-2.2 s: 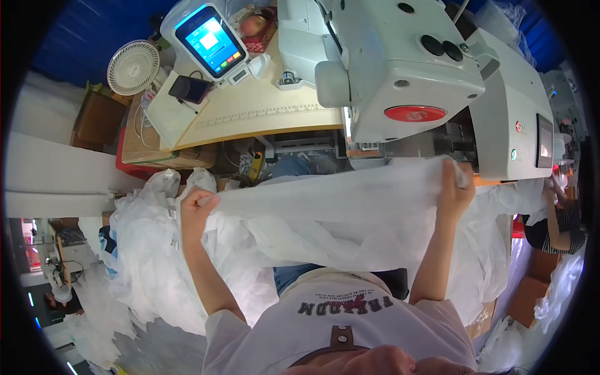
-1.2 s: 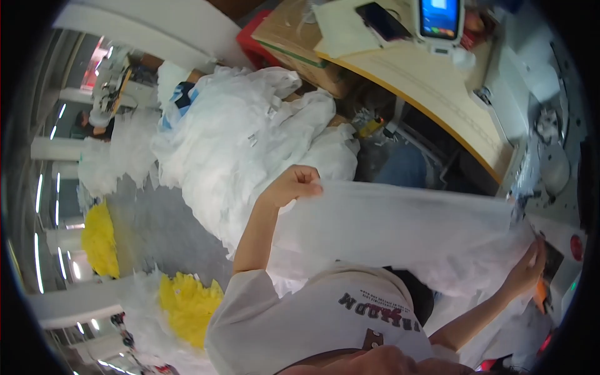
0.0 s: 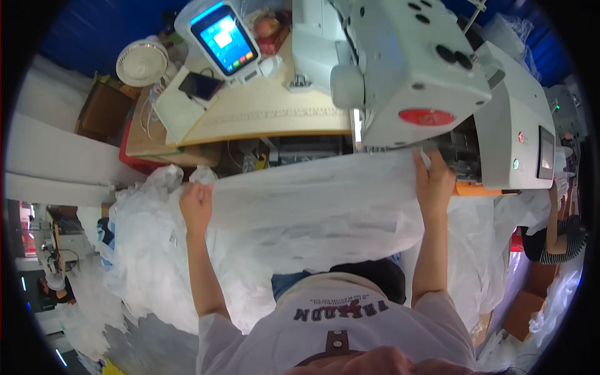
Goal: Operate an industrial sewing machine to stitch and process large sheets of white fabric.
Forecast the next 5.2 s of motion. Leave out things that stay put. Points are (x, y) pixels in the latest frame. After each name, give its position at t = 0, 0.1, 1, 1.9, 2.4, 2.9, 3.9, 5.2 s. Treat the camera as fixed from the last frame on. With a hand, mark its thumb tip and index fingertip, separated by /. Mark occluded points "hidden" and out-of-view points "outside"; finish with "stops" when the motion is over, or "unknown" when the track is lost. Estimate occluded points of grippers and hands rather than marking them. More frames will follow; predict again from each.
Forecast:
white fabric sheet: (319, 206) (324, 200) (310, 220) (320, 224) (339, 210) (355, 230) (441, 238) hidden
white fabric sheet: hidden hidden hidden hidden hidden (239, 223) (217, 262) (338, 224)
left hand: (209, 186)/(204, 192) (214, 180)/(210, 188) (215, 243)/(216, 241) (213, 199)/(212, 199) (229, 168)/(233, 161) (240, 235)/(232, 231) (177, 235)/(180, 230) (265, 183)/(269, 183)
right hand: (429, 155)/(435, 156) (441, 158)/(446, 161) (416, 150)/(426, 142) (445, 170)/(447, 171) (462, 153)/(465, 158) (481, 154)/(479, 156) (444, 205)/(449, 187) (427, 196)/(426, 189)

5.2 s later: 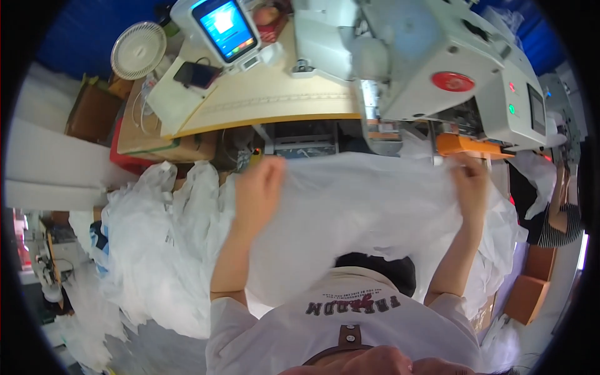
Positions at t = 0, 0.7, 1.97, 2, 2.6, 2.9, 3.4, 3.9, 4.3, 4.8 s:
white fabric sheet: (356, 206) (327, 181) (342, 207) (344, 204) (347, 178) (315, 193) (290, 223) (338, 203) (332, 191) (342, 185)
left hand: (278, 166)/(282, 166) (241, 141)/(243, 142) (205, 178)/(206, 180) (206, 172)/(208, 174) (231, 163)/(227, 166) (224, 216)/(222, 217) (190, 223)/(193, 222) (220, 175)/(221, 178) (219, 170)/(214, 179) (239, 183)/(232, 185)
right hand: (442, 173)/(440, 167) (409, 126)/(407, 126) (450, 168)/(453, 166) (454, 162)/(455, 161) (461, 129)/(469, 127) (460, 132)/(470, 125) (409, 133)/(422, 126) (449, 159)/(453, 157) (437, 133)/(442, 132) (464, 131)/(470, 129)

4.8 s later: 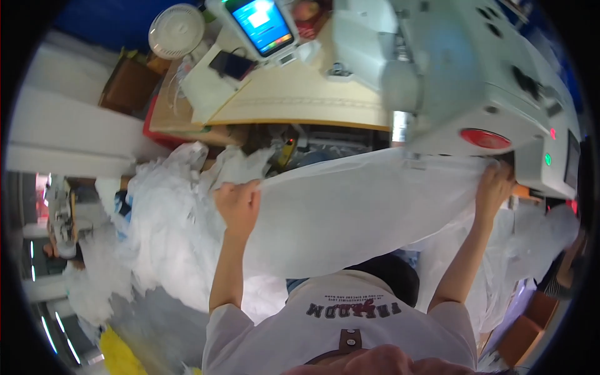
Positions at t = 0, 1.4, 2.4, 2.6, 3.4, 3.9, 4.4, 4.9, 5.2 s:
white fabric sheet: (356, 206) (350, 223) (369, 220) (361, 217) (367, 216) (431, 257) hidden hidden hidden
white fabric sheet: hidden hidden (179, 232) (170, 239) (182, 242) (240, 254) (301, 243) (336, 243) (353, 216)
left hand: (259, 182)/(252, 184) (252, 159)/(251, 161) (216, 223)/(200, 224) (202, 232)/(196, 234) (213, 227)/(209, 224) (273, 227)/(265, 211) (289, 182)/(293, 175) (285, 172)/(286, 170) (291, 152)/(290, 154)
right hand: (494, 166)/(501, 164) (486, 190)/(488, 187) (527, 172)/(531, 164) (524, 185)/(531, 174) (434, 220)/(437, 194) (307, 219)/(307, 202) (404, 199)/(403, 192) (433, 197)/(432, 195) (445, 160)/(442, 163)

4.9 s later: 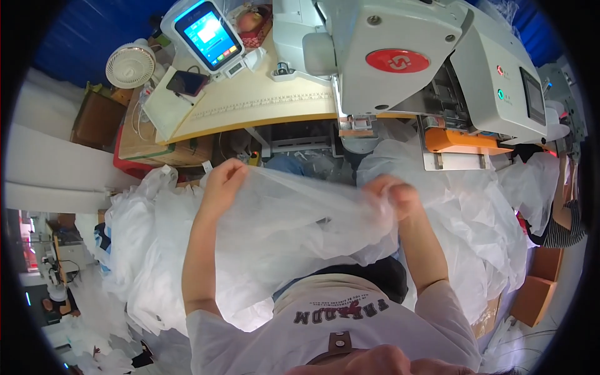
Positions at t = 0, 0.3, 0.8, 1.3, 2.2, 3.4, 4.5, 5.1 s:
white fabric sheet: (291, 220) (304, 192) (296, 191) (271, 213) (310, 194) (278, 207) (317, 180) (263, 215)
left hand: (240, 170)/(242, 169) (243, 151)/(244, 154) (220, 207)/(214, 207) (184, 245)/(184, 247) (206, 184)/(202, 189) (185, 219)/(187, 224) (214, 163)/(209, 168) (208, 245)/(208, 247)
right hand: (390, 165)/(389, 163) (394, 127)/(392, 131) (395, 132)/(392, 135) (385, 144)/(395, 140) (438, 138)/(443, 135) (372, 132)/(382, 122) (454, 128)/(458, 133) (422, 127)/(430, 117)

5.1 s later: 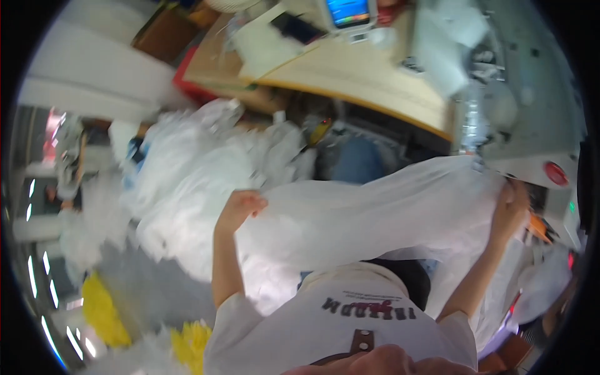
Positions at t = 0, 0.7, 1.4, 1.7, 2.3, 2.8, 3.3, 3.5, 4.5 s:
white fabric sheet: (370, 216) (375, 226) (401, 211) (398, 207) (376, 205) (417, 238) (487, 275) stops
white fabric sheet: hidden hidden hidden hidden hidden (253, 184) (263, 215) (329, 212) (391, 212)
left hand: (259, 204)/(258, 207) (299, 169)/(301, 169) (312, 136)/(303, 143) (323, 173)/(322, 175) (308, 175)/(308, 167) (264, 150)/(262, 148) (293, 144)/(284, 145) (362, 180)/(354, 175) (338, 161)/(339, 161)
right hand: (504, 183)/(513, 178) (471, 220)/(472, 224) (512, 201)/(512, 205) (511, 193)/(517, 187) (463, 221)/(472, 204) (503, 269)/(514, 266) (294, 180)/(302, 168) (411, 182)/(403, 179) (477, 186)/(477, 191)

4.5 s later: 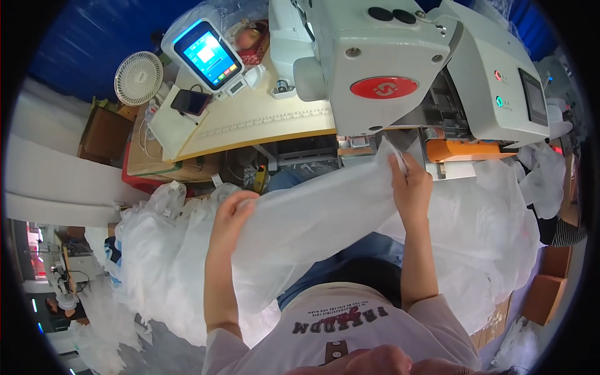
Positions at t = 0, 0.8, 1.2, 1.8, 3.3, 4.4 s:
white fabric sheet: (309, 225) (294, 218) (279, 216) (308, 217) (285, 222) (317, 208)
left hand: (247, 201)/(249, 200) (208, 256)/(209, 256) (191, 221)/(191, 215) (210, 189)/(210, 190) (186, 231)/(185, 232) (227, 174)/(226, 183)
right hand: (389, 158)/(395, 162) (402, 160)/(407, 158) (373, 158)/(385, 138) (432, 151)/(436, 148) (381, 151)/(390, 141) (450, 125)/(453, 127)

